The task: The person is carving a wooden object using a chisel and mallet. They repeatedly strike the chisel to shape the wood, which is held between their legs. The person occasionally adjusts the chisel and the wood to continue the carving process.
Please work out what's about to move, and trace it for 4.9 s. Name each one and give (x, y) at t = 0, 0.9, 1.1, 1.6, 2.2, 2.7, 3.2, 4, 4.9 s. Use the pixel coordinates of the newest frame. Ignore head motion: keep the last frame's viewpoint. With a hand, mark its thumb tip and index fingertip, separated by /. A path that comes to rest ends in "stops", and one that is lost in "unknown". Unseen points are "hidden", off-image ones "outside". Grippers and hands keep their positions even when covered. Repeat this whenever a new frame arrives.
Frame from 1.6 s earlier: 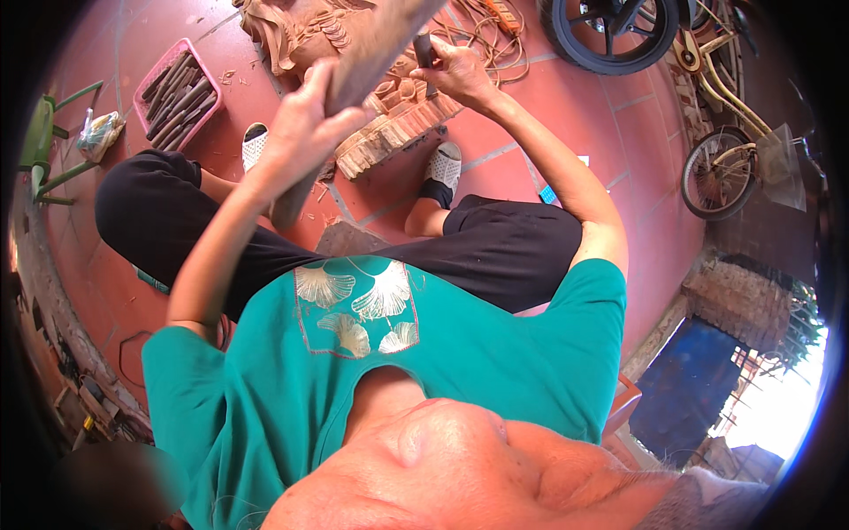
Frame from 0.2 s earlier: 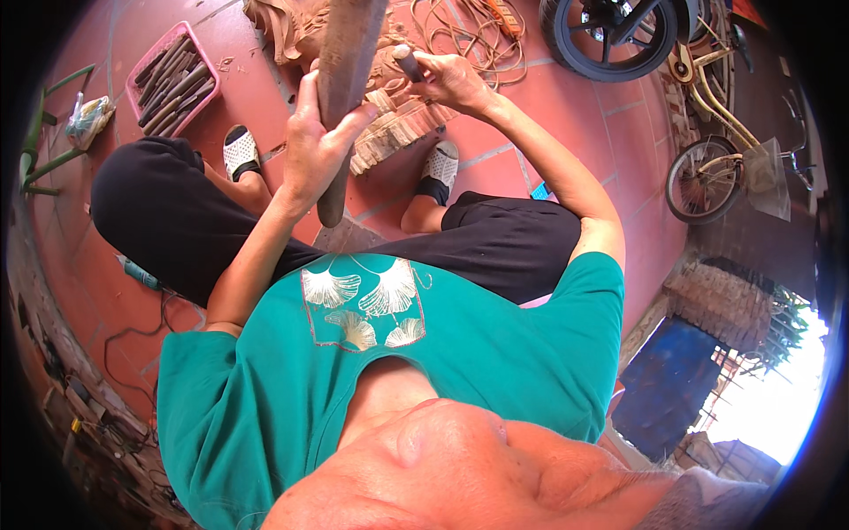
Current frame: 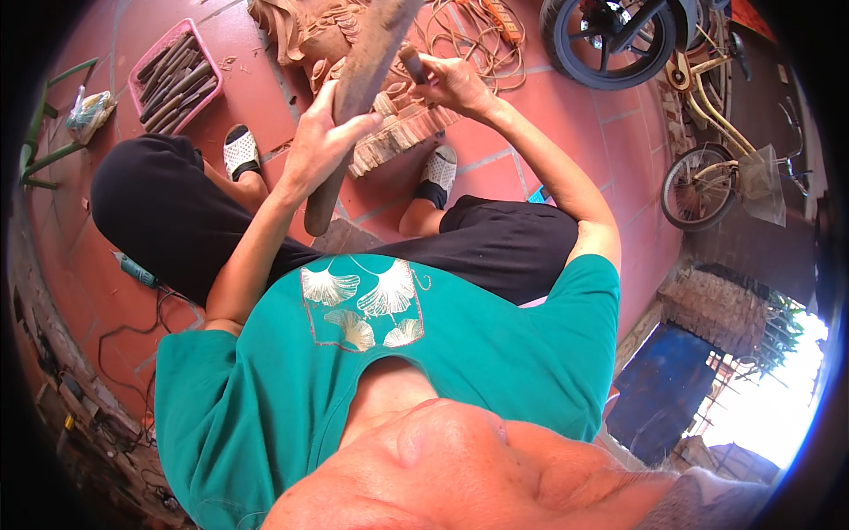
dark-handled chisel: (418, 72) (431, 68) (425, 71) (415, 73) (434, 66) (435, 67) (427, 70) (416, 66) (413, 64)
left hand: (376, 116)/(357, 90) (374, 118)/(356, 80) (378, 116)/(358, 76) (375, 117)/(352, 78) (375, 123)/(353, 90) (380, 119)/(359, 84) (380, 123)/(357, 84) (372, 120)/(349, 85) (362, 127)/(339, 97)
right hand: (410, 91)/(418, 72) (418, 83)/(420, 73) (412, 87)/(414, 76) (404, 91)/(403, 73) (418, 80)/(424, 70) (419, 83)/(427, 71) (413, 85)/(423, 73) (401, 81)/(415, 68) (396, 77)/(407, 62)

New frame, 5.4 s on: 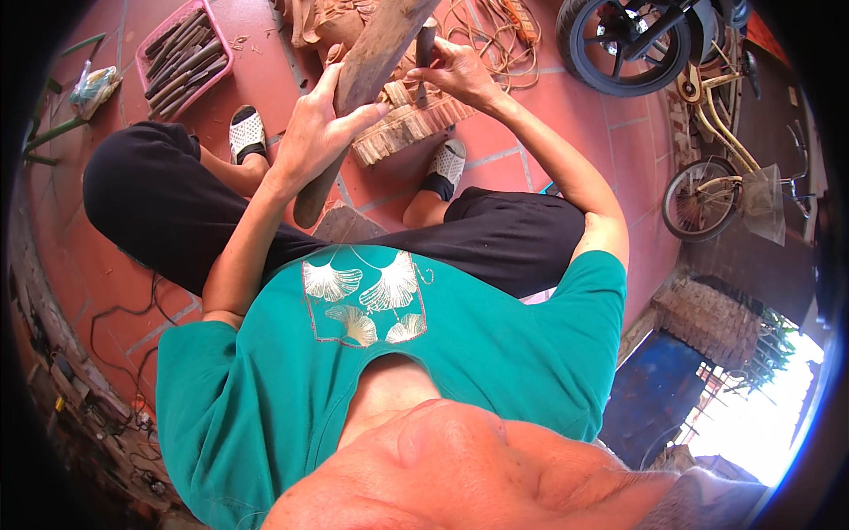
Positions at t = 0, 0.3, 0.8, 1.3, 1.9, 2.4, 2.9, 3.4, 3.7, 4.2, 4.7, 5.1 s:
long wooden mallet: (358, 82) (359, 85) (361, 84) (362, 87) (342, 82) (335, 80) (345, 84) (347, 87) (347, 91) (362, 98) (361, 100) (340, 95)
dark-handled chisel: (423, 57) (419, 60) (429, 53) (419, 66) (406, 71) (405, 72) (429, 60) (424, 66) (426, 66) (417, 88) (416, 88) (403, 82)
left hand: (382, 106)/(359, 68) (375, 110)/(352, 72) (378, 106)/(360, 79) (386, 112)/(361, 77) (374, 101)/(351, 73) (363, 96)/(341, 75) (370, 105)/(349, 79) (373, 109)/(350, 77) (373, 111)/(350, 77) (369, 131)/(347, 95) (374, 132)/(349, 96) (364, 122)/(339, 80)
right hand: (408, 76)/(418, 59) (405, 77)/(413, 57) (416, 66)/(425, 52) (406, 86)/(412, 64) (401, 93)/(405, 70) (400, 92)/(404, 72) (412, 79)/(427, 66) (409, 84)/(412, 69) (410, 83)/(413, 72) (406, 88)/(406, 72) (403, 86)/(410, 71) (393, 101)/(402, 81)

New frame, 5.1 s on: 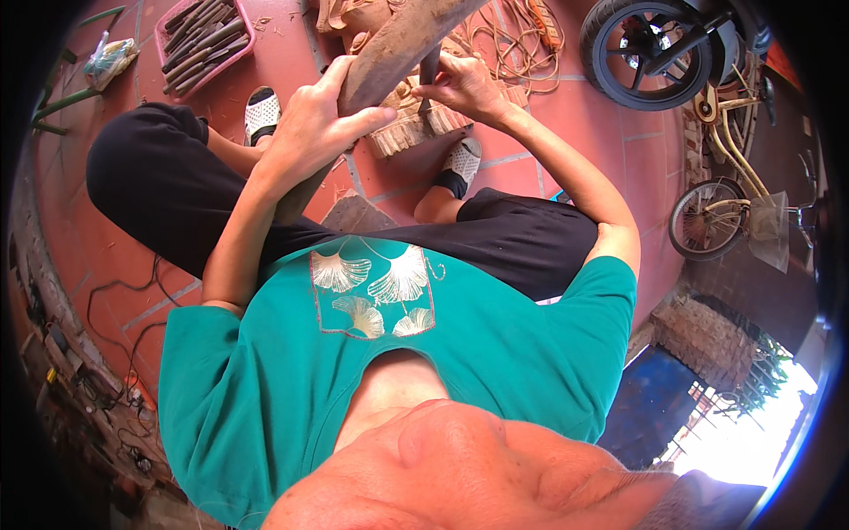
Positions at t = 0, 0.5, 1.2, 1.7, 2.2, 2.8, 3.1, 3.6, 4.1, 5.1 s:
long wooden mallet: (366, 82) (344, 91) (342, 90) (345, 96) (344, 96) (333, 89) (319, 89) (307, 87) (318, 93) (318, 84)
dark-handled chisel: (427, 76) (418, 75) (414, 74) (404, 82) (428, 57) (404, 60) (395, 64) (387, 71) (383, 79) (416, 59)
left hand: (389, 111)/(365, 67) (365, 120)/(346, 94) (362, 120)/(345, 93) (360, 129)/(340, 103) (359, 126)/(338, 95) (354, 117)/(331, 86) (345, 111)/(322, 82) (336, 109)/(313, 82) (343, 116)/(321, 90) (342, 107)/(325, 86)
right hand: (415, 94)/(426, 75) (407, 95)/(414, 73) (401, 99)/(409, 74) (399, 103)/(400, 78) (410, 75)/(423, 55) (389, 85)/(401, 60) (388, 88)/(390, 60) (384, 94)/(382, 64) (382, 100)/(382, 73) (404, 82)/(414, 66)

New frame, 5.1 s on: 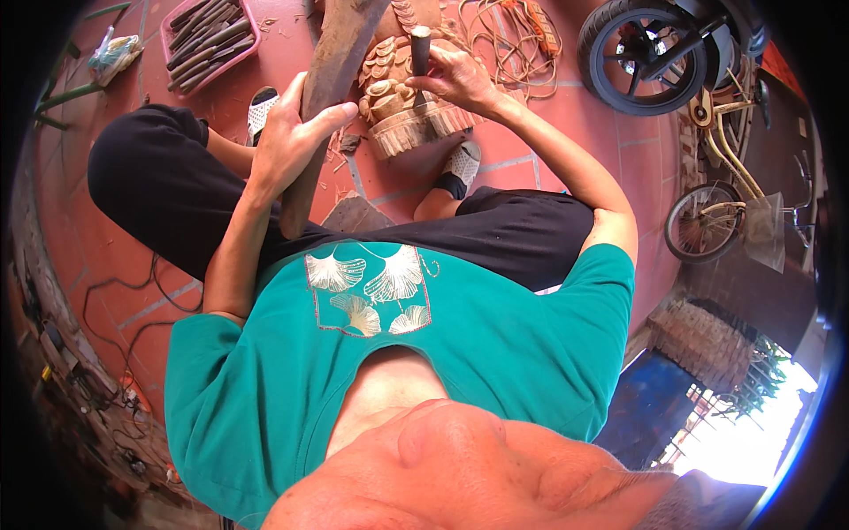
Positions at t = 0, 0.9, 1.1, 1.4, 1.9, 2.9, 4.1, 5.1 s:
long wooden mallet: (328, 82) (343, 88) (343, 85) (358, 97) (366, 98) (360, 95) (363, 89) (344, 86)
dark-handled chisel: (421, 62) (430, 59) (439, 62) (427, 67) (450, 57) (447, 74) (427, 78) (407, 77)
left hand: (350, 105)/(333, 85) (362, 119)/(340, 93) (365, 114)/(346, 91) (375, 126)/(351, 99) (380, 127)/(356, 97) (384, 124)/(359, 95) (386, 126)/(359, 88) (368, 115)/(345, 86)
right hand: (409, 84)/(419, 69) (416, 78)/(426, 66) (424, 79)/(436, 66) (417, 81)/(428, 67) (432, 68)/(442, 60) (435, 90)/(439, 76) (415, 95)/(430, 80) (402, 97)/(410, 77)

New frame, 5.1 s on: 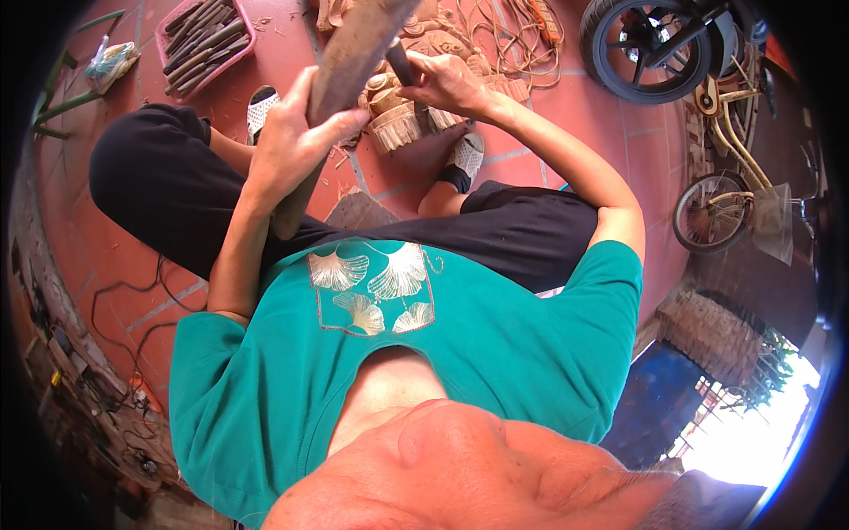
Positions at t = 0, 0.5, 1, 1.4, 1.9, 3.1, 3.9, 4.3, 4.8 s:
long wooden mallet: (337, 82) (347, 85) (356, 78) (383, 91) (320, 89) outside outside (508, 17) (504, 18)
dark-handled chisel: (403, 70) (436, 50) (446, 57) (452, 63) (518, 26) (555, 62) (535, 60) stops
left hand: (361, 110)/(338, 82) (370, 113)/(345, 87) (382, 107)/(359, 82) (396, 123)/(369, 94) (360, 79)/(363, 61) (498, 5)/outside (514, 17)/outside (520, 38)/(510, 11) (513, 42)/(495, 16)
right hand: (400, 91)/(407, 70) (422, 72)/(432, 56) (434, 76)/(437, 62) (437, 78)/(438, 67) (495, 40)/(501, 30) (534, 61)/(537, 55) (519, 63)/(522, 62) stops

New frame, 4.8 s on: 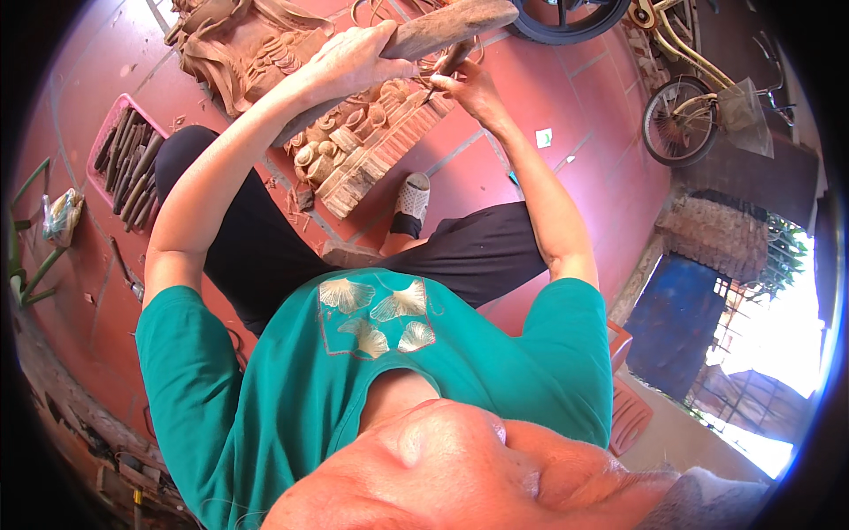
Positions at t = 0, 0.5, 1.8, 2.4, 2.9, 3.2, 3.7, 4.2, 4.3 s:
long wooden mallet: (397, 46) (404, 52) (390, 62) (388, 59) (389, 63) (380, 39) (376, 46) (368, 70) (361, 61)
dark-handled chisel: (447, 65) (439, 75) (439, 77) (436, 74) (427, 79) (424, 74) (426, 77) (412, 87) (409, 88)
left hand: (414, 72)/(388, 46) (421, 78)/(394, 48) (407, 86)/(383, 56) (399, 81)/(377, 51) (405, 85)/(382, 50) (408, 65)/(384, 30) (396, 73)/(379, 40) (385, 93)/(363, 60) (388, 87)/(364, 52)
right hand: (432, 78)/(434, 72) (425, 85)/(428, 76) (423, 82)/(428, 79) (422, 82)/(428, 79) (412, 92)/(418, 79) (409, 93)/(418, 81) (411, 97)/(419, 83) (397, 105)/(407, 84) (396, 105)/(406, 85)

